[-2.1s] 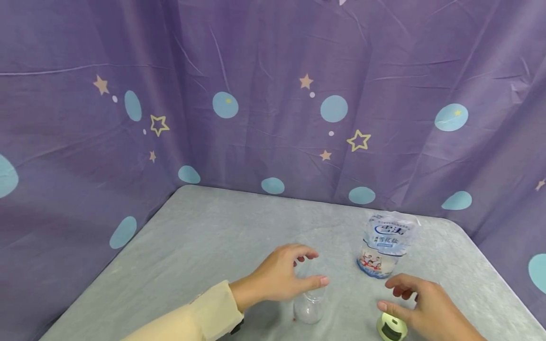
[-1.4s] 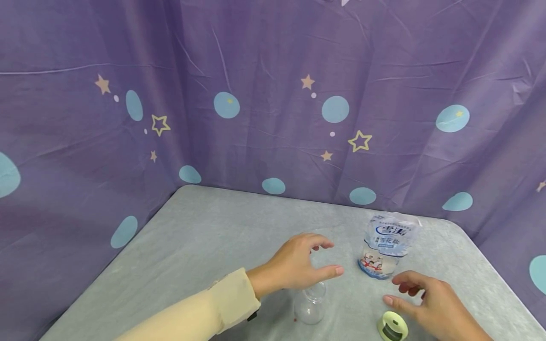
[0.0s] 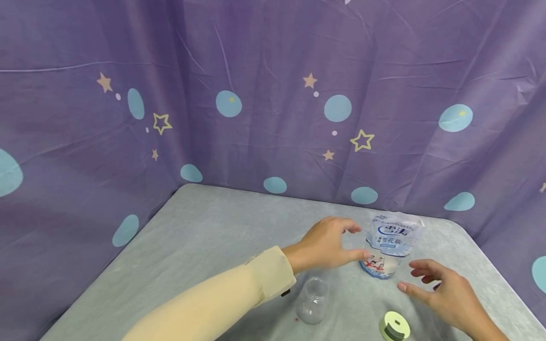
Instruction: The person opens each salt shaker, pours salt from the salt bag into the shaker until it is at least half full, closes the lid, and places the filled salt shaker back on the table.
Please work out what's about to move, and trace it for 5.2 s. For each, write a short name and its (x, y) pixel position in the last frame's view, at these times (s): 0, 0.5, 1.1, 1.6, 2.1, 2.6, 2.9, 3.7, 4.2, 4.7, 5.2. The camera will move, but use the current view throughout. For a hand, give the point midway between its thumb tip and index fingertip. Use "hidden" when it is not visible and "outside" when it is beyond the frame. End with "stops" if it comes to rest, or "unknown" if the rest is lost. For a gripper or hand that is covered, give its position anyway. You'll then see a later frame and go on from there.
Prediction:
blue and white salt bag: (389, 246) (389, 246) (389, 246) (389, 246) (389, 246) (389, 245) (389, 246) (387, 244) (384, 247) (379, 248) (377, 246)
left hand: (360, 242) (368, 235) (379, 229) (382, 221) (387, 221) (389, 221) (385, 230) (373, 226) (356, 227) (348, 230) (339, 233)
right hand: (397, 276) (400, 271) (395, 267) (392, 267) (383, 269) (381, 271) (380, 273) (382, 274) (381, 273) (378, 269) (383, 267)

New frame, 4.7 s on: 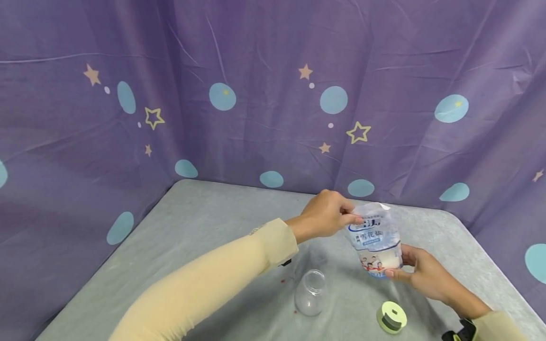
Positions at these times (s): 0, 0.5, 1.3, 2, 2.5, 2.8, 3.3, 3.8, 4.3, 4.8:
blue and white salt bag: (376, 241) (374, 239) (370, 241) (366, 243) (362, 245) (361, 246) (359, 249) (358, 252) stops
left hand: (345, 223) (336, 226) (326, 237) (322, 244) (315, 249) (313, 252) (307, 258) (306, 263) (304, 266) (301, 269)
right hand: (375, 261) (380, 259) (386, 257) (388, 256) (386, 255) stops

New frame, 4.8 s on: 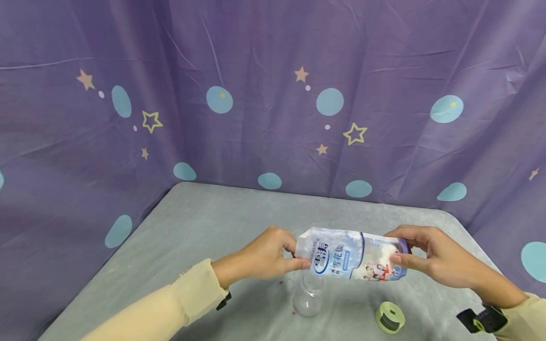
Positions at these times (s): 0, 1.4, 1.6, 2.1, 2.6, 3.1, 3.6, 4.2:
right hand: (380, 252) (378, 250) (379, 249) (379, 249) (377, 247) (376, 244) stops

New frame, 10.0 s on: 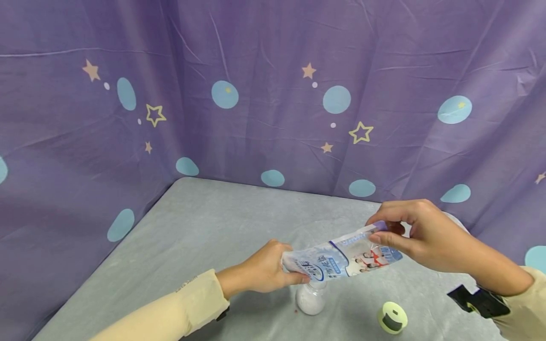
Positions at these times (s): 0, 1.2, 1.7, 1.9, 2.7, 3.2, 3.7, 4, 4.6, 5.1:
blue and white salt bag: (342, 256) (341, 254) (342, 254) (342, 254) (341, 255) (341, 257) (343, 258) (345, 258) (350, 259) (353, 261)
right hand: (363, 236) (362, 239) (362, 238) (362, 238) (361, 239) (362, 240) (368, 243) (376, 247) (383, 252) (387, 263)

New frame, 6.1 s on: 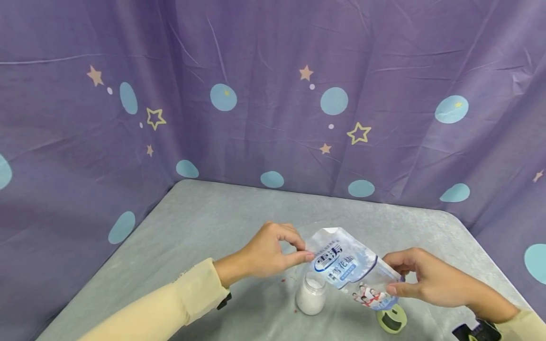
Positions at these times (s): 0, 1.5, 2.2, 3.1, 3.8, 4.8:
blue and white salt bag: (352, 266) (349, 255) (342, 248) (337, 242) stops
left hand: (305, 259) (320, 235) (324, 227) (328, 218) (329, 215) (299, 230)
right hand: (376, 288) (354, 276) (341, 268) (335, 259) (338, 262) (350, 266)

